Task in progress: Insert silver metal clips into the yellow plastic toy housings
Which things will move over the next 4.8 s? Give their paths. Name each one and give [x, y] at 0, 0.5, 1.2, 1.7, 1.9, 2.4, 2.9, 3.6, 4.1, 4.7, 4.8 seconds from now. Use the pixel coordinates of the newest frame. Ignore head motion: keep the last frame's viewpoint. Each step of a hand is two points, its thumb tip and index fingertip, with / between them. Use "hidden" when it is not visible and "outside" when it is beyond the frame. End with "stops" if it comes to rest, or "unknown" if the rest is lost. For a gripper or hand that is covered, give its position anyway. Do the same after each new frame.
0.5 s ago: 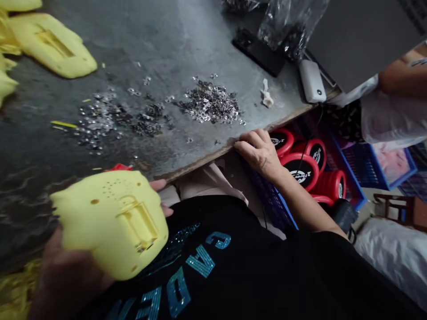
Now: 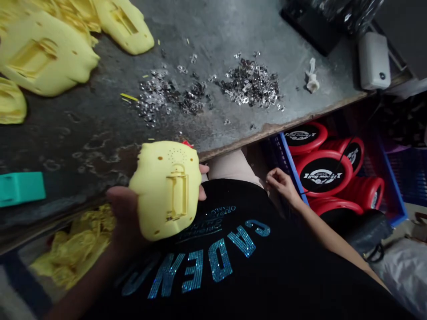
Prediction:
yellow plastic toy housing: [167, 189] [169, 191] [173, 193] [163, 188] [159, 185] [165, 186] [184, 183] [177, 196] [185, 192] [183, 194] [184, 196]
small silver metal clip: hidden hidden hidden hidden hidden [249, 130] [215, 160] [189, 179] hidden hidden hidden
left hand: [110, 191]/[190, 160] [112, 198]/[182, 158] [122, 194]/[185, 164] unknown
right hand: [266, 175]/[266, 179] [293, 157]/[297, 153] [257, 123]/[255, 125] [260, 124]/[259, 123] [257, 124]/[256, 124] [255, 132]/[251, 132] [225, 164]/[210, 164] [197, 181]/[188, 189] [195, 182]/[189, 190] [194, 186]/[171, 157] [195, 186]/[172, 158]

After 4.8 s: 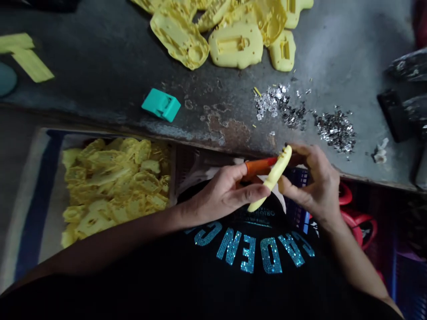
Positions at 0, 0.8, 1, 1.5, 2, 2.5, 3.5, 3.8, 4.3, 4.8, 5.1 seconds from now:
yellow plastic toy housing: [271, 179] [231, 143] [237, 143] [243, 142] [241, 143] [242, 145] [248, 167] [251, 169] [251, 170] [251, 168] [238, 176]
small silver metal clip: hidden hidden [273, 137] [273, 137] [273, 144] [273, 150] [260, 153] [260, 152] hidden hidden hidden
left hand: [274, 186]/[281, 163] [216, 137]/[234, 121] [225, 136]/[243, 126] [231, 136]/[247, 130] [231, 138]/[245, 131] [232, 139]/[248, 131] [244, 146]/[271, 153] [247, 147]/[275, 153] [247, 152]/[272, 154] [246, 155]/[267, 145] [243, 179]/[257, 162]
right hand: [274, 175]/[283, 149] [278, 140]/[271, 138] [283, 152]/[279, 150] [278, 144]/[275, 143] [277, 142]/[276, 141] [277, 151]/[275, 149] [266, 152]/[264, 156] [267, 153]/[260, 156] [264, 158]/[256, 160] [262, 161]/[258, 134] [251, 167]/[248, 134]

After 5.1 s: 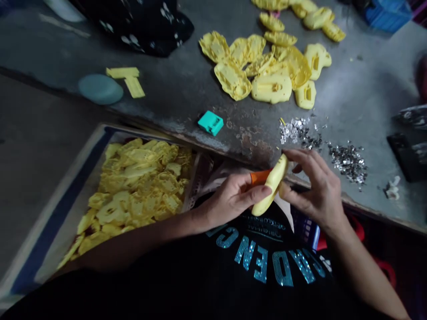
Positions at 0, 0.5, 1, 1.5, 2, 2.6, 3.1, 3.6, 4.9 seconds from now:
yellow plastic toy housing: [270, 185] [236, 173] [150, 176] [154, 169] [159, 163] stops
yellow plastic toy housing: [272, 88] [272, 88] [267, 92] [279, 69] [277, 200] [279, 175] [273, 178] [279, 179] [290, 189]
left hand: [273, 188]/[280, 178] [226, 173]/[235, 177] [166, 186]/[152, 168] [237, 152]/[236, 124] unknown
right hand: [276, 181]/[280, 154] [239, 167]/[232, 140] [270, 101]/[266, 81] [281, 102]/[282, 97] [285, 208]/[284, 202] [324, 157]/[321, 155] [336, 170]/[329, 167] [334, 161]/[331, 160] [323, 184]/[323, 182]

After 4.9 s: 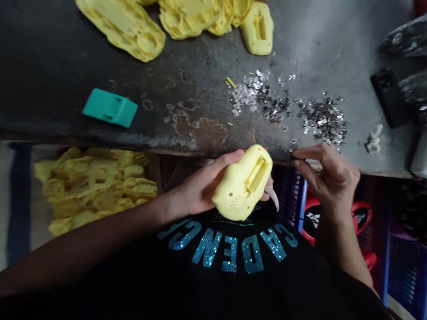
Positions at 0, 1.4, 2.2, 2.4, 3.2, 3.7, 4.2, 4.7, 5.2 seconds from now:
yellow plastic toy housing: [243, 183] [243, 190] [255, 184] [266, 200] [231, 169] [240, 187] [245, 188] [248, 186] [254, 182]
small silver metal clip: [292, 156] [266, 168] hidden hidden hidden hidden hidden hidden hidden
small silver metal clip: hidden hidden hidden hidden [283, 139] [258, 176] hidden hidden hidden
left hand: [248, 149]/[266, 168] [245, 155]/[272, 160] [254, 202]/[263, 171] [234, 192]/[257, 163] [210, 142]/[254, 149] [235, 161]/[263, 176] [244, 157]/[273, 174] [242, 158]/[271, 172] [252, 187]/[266, 174]
right hand: [292, 160]/[290, 158] [276, 176]/[264, 170] [269, 176]/[274, 170] [267, 176]/[274, 167] [282, 142]/[281, 142] [262, 179]/[261, 182] [265, 181]/[258, 183] [269, 180]/[268, 170] [259, 179]/[264, 152]

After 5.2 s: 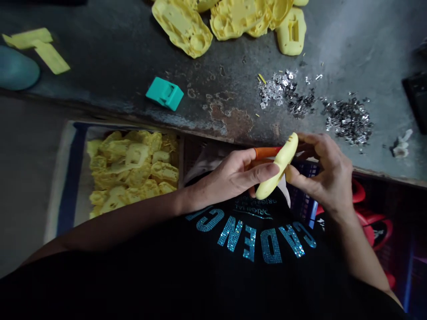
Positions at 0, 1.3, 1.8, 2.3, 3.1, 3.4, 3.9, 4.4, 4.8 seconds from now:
yellow plastic toy housing: [278, 166] [245, 142] [238, 146] [242, 144] [235, 139] [238, 140] [240, 140] [243, 147] [257, 164]
small silver metal clip: hidden hidden hidden hidden hidden [278, 136] [273, 150] stops
left hand: [281, 164]/[289, 161] [236, 127]/[260, 135] [217, 138]/[249, 136] [226, 143]/[251, 133] [222, 131]/[245, 131] [224, 135]/[246, 131] [228, 135]/[249, 133] [231, 134]/[257, 141] [252, 142]/[279, 161]
right hand: [282, 166]/[290, 139] [299, 124]/[294, 125] [282, 115]/[278, 113] [285, 127]/[269, 120] [281, 134]/[278, 135] [282, 141]/[281, 144] [277, 148]/[275, 152] [274, 153]/[273, 156] [275, 154]/[271, 153]

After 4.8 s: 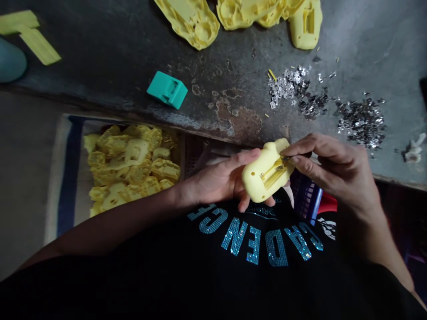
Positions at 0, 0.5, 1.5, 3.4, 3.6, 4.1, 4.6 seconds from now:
yellow plastic toy housing: [189, 19] [189, 19] [189, 19] hidden [238, 168] [239, 180] [247, 178]
left hand: [266, 147]/[290, 166] [269, 154]/[291, 165] [273, 171]/[280, 152] unknown
right hand: [288, 160]/[284, 159] [290, 162]/[294, 159] [277, 164]/[278, 138] [304, 197]/[283, 180] [332, 144]/[328, 142] [336, 128]/[336, 127] [328, 147]/[324, 142]

